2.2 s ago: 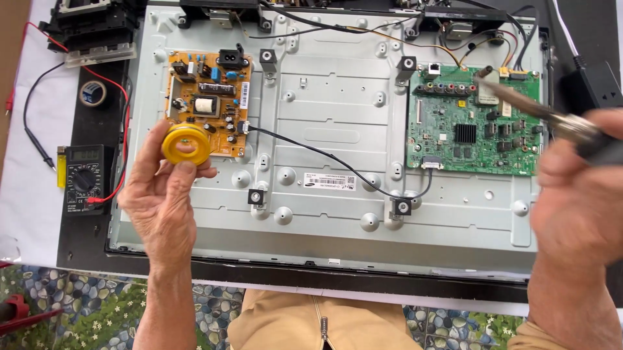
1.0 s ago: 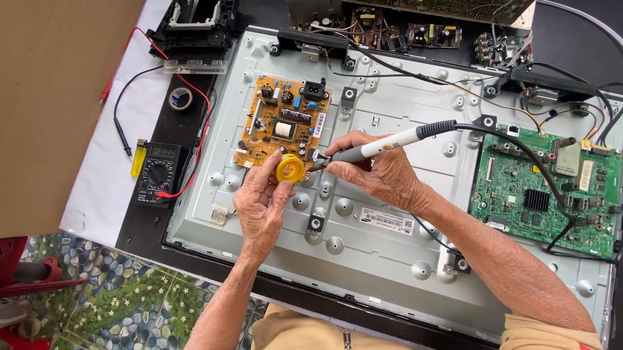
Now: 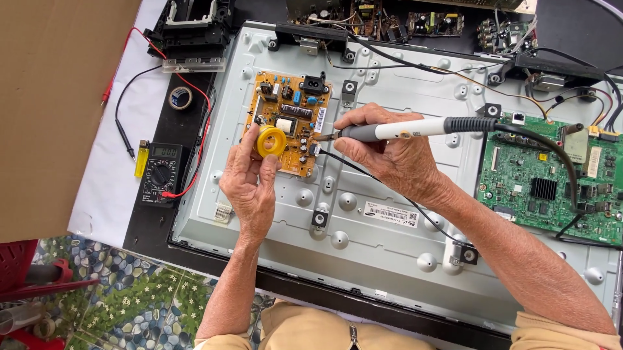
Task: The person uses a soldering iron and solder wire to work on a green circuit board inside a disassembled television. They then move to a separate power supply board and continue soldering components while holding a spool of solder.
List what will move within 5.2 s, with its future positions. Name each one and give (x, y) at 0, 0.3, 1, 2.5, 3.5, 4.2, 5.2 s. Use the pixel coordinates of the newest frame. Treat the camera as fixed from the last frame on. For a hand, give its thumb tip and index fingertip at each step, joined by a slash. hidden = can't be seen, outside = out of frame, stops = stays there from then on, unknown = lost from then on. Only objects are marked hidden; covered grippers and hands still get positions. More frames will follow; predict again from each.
yellow solder spool: (271, 142) (258, 136) (257, 135) (260, 135) (260, 134) (260, 136) (255, 149)
white and grey soldering iron: (399, 130) (388, 94) (344, 136) (330, 146) (322, 168) (322, 204) (323, 205)
left hand: (270, 155)/(252, 128) (258, 148)/(240, 121) (257, 144)/(242, 120) (262, 144)/(249, 125) (265, 144)/(249, 127) (262, 145)/(252, 125) (254, 155)/(243, 144)
right hand: (336, 139)/(340, 129) (325, 106)/(326, 106) (301, 140)/(298, 130) (290, 140)/(287, 135) (287, 161)/(285, 149) (300, 194)/(290, 171) (301, 193)/(290, 173)

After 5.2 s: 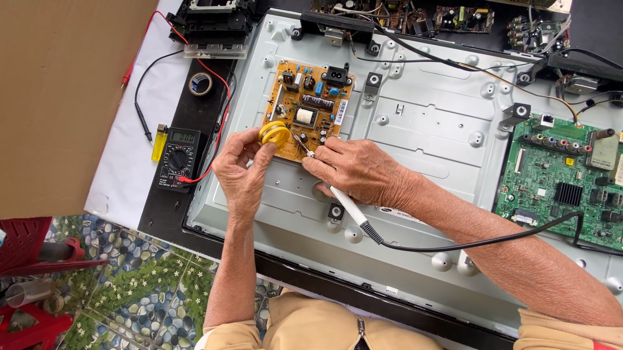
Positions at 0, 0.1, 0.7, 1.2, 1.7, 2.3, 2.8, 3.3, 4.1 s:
yellow solder spool: (274, 134) (272, 137) (264, 139) (291, 146) (291, 145) (294, 144) stops
white and grey soldering iron: (339, 194) (339, 194) (357, 178) (389, 146) (379, 151) (374, 155) (367, 161) (365, 165) (361, 176)
left hand: (273, 141)/(263, 129) (273, 144)/(262, 133) (268, 151)/(258, 141) (295, 157)/(285, 147) (293, 154)/(285, 145) (297, 154)/(288, 145) stops
right hand: (317, 181)/(308, 160) (318, 181)/(308, 160) (319, 164)/(310, 148) (350, 140)/(352, 127) (341, 145)/(344, 132) (336, 150)/(339, 137) (332, 152)/(336, 142) (333, 152)/(337, 143) (330, 160)/(334, 153)

